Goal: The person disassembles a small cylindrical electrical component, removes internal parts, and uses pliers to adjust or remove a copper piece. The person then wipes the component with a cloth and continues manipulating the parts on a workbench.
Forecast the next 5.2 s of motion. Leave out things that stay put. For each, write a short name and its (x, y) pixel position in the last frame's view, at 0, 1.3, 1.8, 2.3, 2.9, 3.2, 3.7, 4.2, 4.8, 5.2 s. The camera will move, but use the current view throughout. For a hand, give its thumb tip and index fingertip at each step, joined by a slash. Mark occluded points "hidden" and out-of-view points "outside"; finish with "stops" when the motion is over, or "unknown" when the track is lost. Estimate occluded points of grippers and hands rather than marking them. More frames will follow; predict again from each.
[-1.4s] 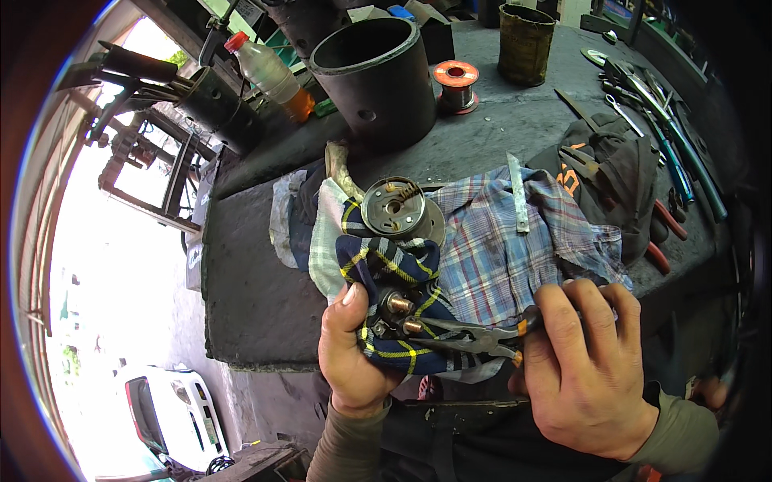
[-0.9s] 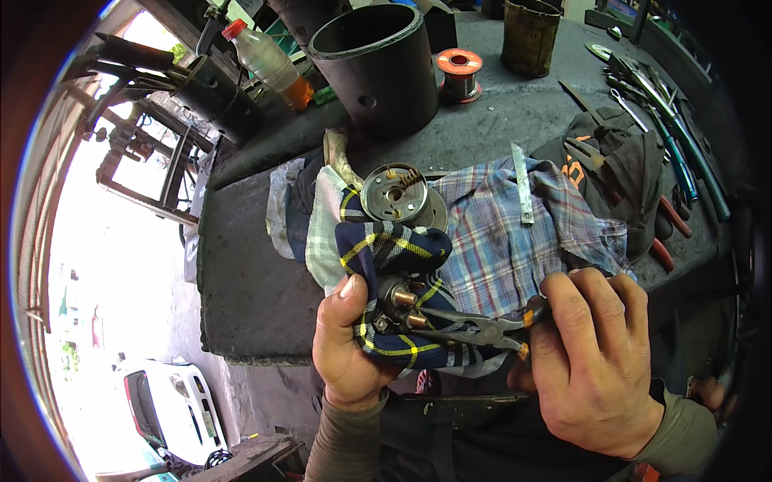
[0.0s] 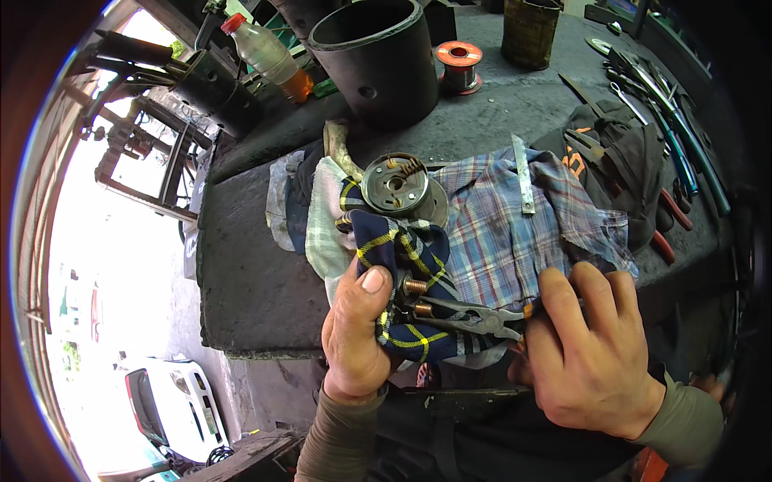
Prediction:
black solenoid cap with copper studs: (405, 299) (393, 288) (395, 288) (396, 289) (401, 294) (412, 297) (396, 290) (399, 289) stops
left hand: (358, 268)/(399, 237) (333, 253)/(379, 227) (335, 253)/(382, 230) (337, 253)/(383, 228) (358, 255)/(392, 228) (378, 265)/(395, 226) (345, 251)/(383, 235) (342, 253)/(387, 231) (352, 252)/(391, 235) (359, 252)/(391, 245)
right hand: (527, 346)/(550, 320) (530, 351)/(551, 305) (531, 338)/(550, 303) (532, 343)/(549, 308) (526, 354)/(544, 325) (522, 365)/(539, 345) (536, 353)/(553, 304) (528, 358)/(550, 305) (528, 349)/(548, 313) (520, 354)/(539, 339)

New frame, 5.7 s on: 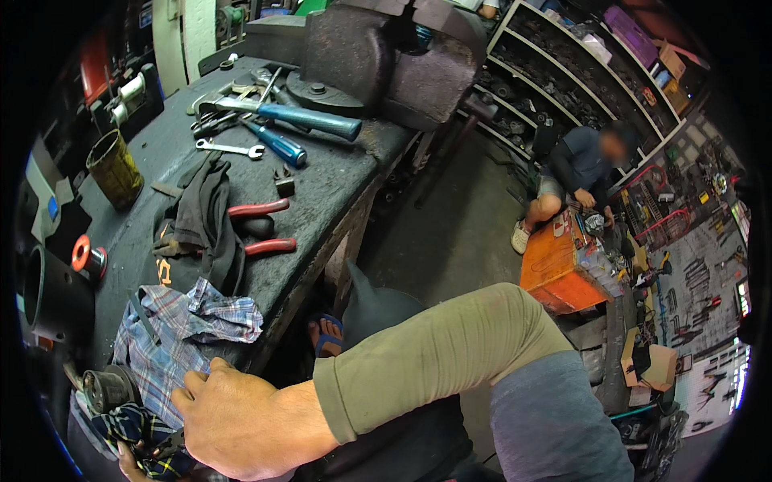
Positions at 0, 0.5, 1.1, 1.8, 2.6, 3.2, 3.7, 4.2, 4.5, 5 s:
navy, yellow and pale green plaid rag: (135, 436) (132, 395) stops
left hand: (114, 442)/(125, 424) (117, 416)/(123, 396) (118, 421)/(119, 385) (119, 419)/(125, 387) (119, 419)/(125, 388) (119, 419)/(125, 389) (121, 416)/(130, 390) (124, 414)/(129, 385) (123, 417)/(132, 393) (123, 417)/(132, 393)
right hand: (223, 450)/(212, 428) (215, 409)/(208, 388) (208, 395)/(205, 376) (231, 412)/(200, 370) (220, 412)/(199, 369) (223, 416)/(201, 371) (219, 405)/(198, 376) (211, 411)/(171, 380) (213, 412)/(178, 384) (212, 417)/(182, 389)

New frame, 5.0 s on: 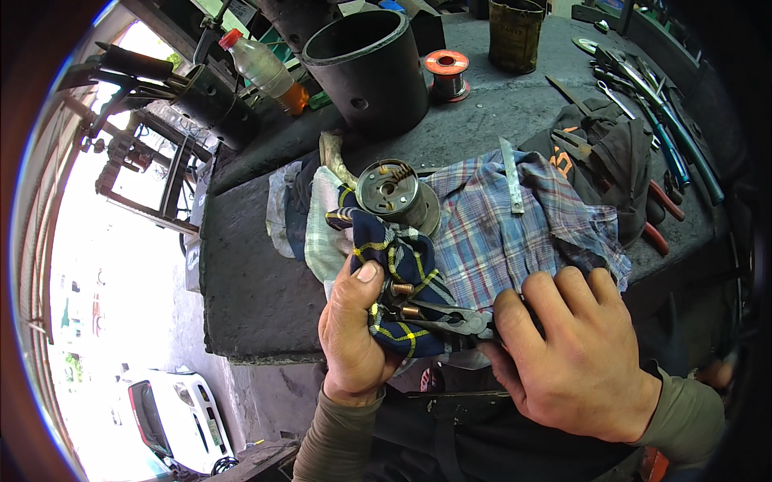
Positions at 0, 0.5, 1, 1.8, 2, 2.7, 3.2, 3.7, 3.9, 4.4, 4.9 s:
long-nose pliers: (474, 323) (475, 322) (476, 313) (478, 308) (478, 308) (479, 312) (477, 315) (474, 317) (473, 316) (475, 317) (486, 313)
black solenoid cap with copper studs: (396, 300) (401, 301) (398, 290) (392, 290) (393, 290) (396, 292) (395, 293) (395, 295) (394, 296) (399, 297) (404, 285)
left hand: (351, 265)/(387, 247) (368, 267)/(381, 227) (356, 254)/(389, 238) (344, 256)/(382, 236) (343, 254)/(383, 237) (347, 255)/(386, 239) (350, 257)/(390, 238) (354, 259)/(390, 236) (358, 261)/(388, 230) (367, 265)/(388, 225) (364, 252)/(393, 232)
right hand: (498, 351)/(509, 305) (499, 356)/(512, 318) (505, 351)/(524, 313) (526, 333)/(541, 300) (525, 334)/(540, 299) (523, 340)/(540, 307) (513, 345)/(530, 308) (491, 344)/(512, 291) (492, 345)/(510, 293) (490, 351)/(512, 310) (511, 348)/(533, 322)

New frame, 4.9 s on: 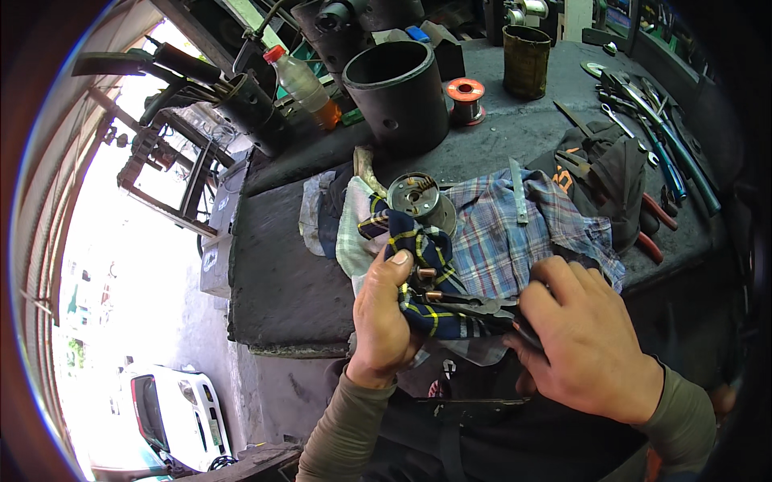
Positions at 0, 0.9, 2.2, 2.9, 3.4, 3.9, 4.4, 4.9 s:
long-nose pliers: (492, 310) (486, 302) (486, 306) (483, 306) (475, 307) stops
left hand: (388, 253)/(413, 238) (360, 253)/(408, 233) (379, 255)/(413, 237) (371, 254)/(408, 240) (374, 255)/(404, 245) stops
right hand: (513, 342)/(534, 318) (532, 321)/(539, 291) (528, 335)/(539, 302) (516, 319)/(515, 273) (494, 332)/(513, 282) (479, 339)/(510, 284) (486, 343)/(509, 289) (486, 343)/(510, 292)

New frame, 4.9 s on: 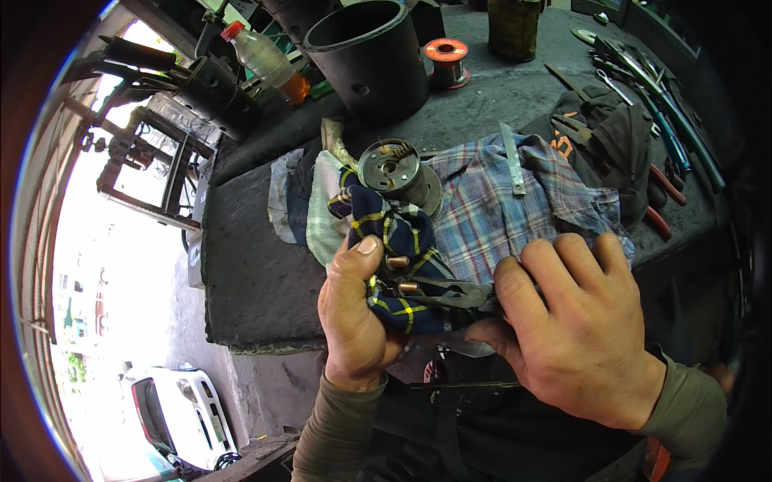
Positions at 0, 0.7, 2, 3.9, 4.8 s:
long-nose pliers: (472, 296) (477, 302) (539, 157) hidden hidden
black solenoid cap with copper studs: (393, 276) (399, 280) (394, 254) (495, 230) (493, 165)
navy, yellow and pale green plaid rag: (385, 224) (389, 230) (375, 217) (290, 275) (246, 263)
left hand: (352, 235)/(389, 227) (355, 240)/(394, 233) (342, 229)/(375, 198) (233, 254)/(254, 245) (324, 244)/(244, 193)
right hand: (483, 334)/(510, 275) (486, 334)/(518, 292) (513, 234)/(518, 200) (531, 222)/(537, 217) (517, 173)/(523, 158)

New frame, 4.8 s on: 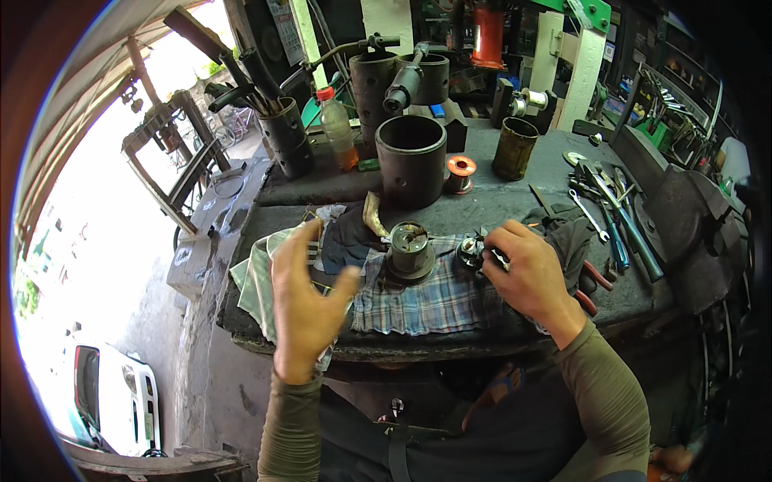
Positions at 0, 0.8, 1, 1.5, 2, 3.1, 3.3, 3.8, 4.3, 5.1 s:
black solenoid cap with copper studs: (472, 251) (486, 234) (498, 207) (501, 231) (421, 265) (444, 250) stops
cylindrical metal solenoid body: (410, 251) (419, 224) (430, 204) (425, 210) (358, 246) (411, 243) stops
small brass contact pin: hidden hidden hidden hidden hidden hidden (389, 283) (391, 278) (401, 307) (401, 307)
left hand: (350, 275)/(310, 221) (429, 237)/(401, 177) (442, 217)/(418, 163) (435, 221)/(409, 167) (368, 256)/(336, 200) (409, 260)/(395, 201) (381, 280)/(372, 250) (383, 281)/(382, 256) (435, 458)/(436, 446) outside
right hand: (486, 258)/(492, 250) (498, 237)/(505, 230) (507, 211)/(516, 207) (512, 234)/(519, 227) (435, 264)/(441, 253) (456, 252)/(463, 243) (464, 254)/(470, 241) (437, 411)/(429, 402) (465, 439)/(457, 426) (471, 385)/(477, 373)

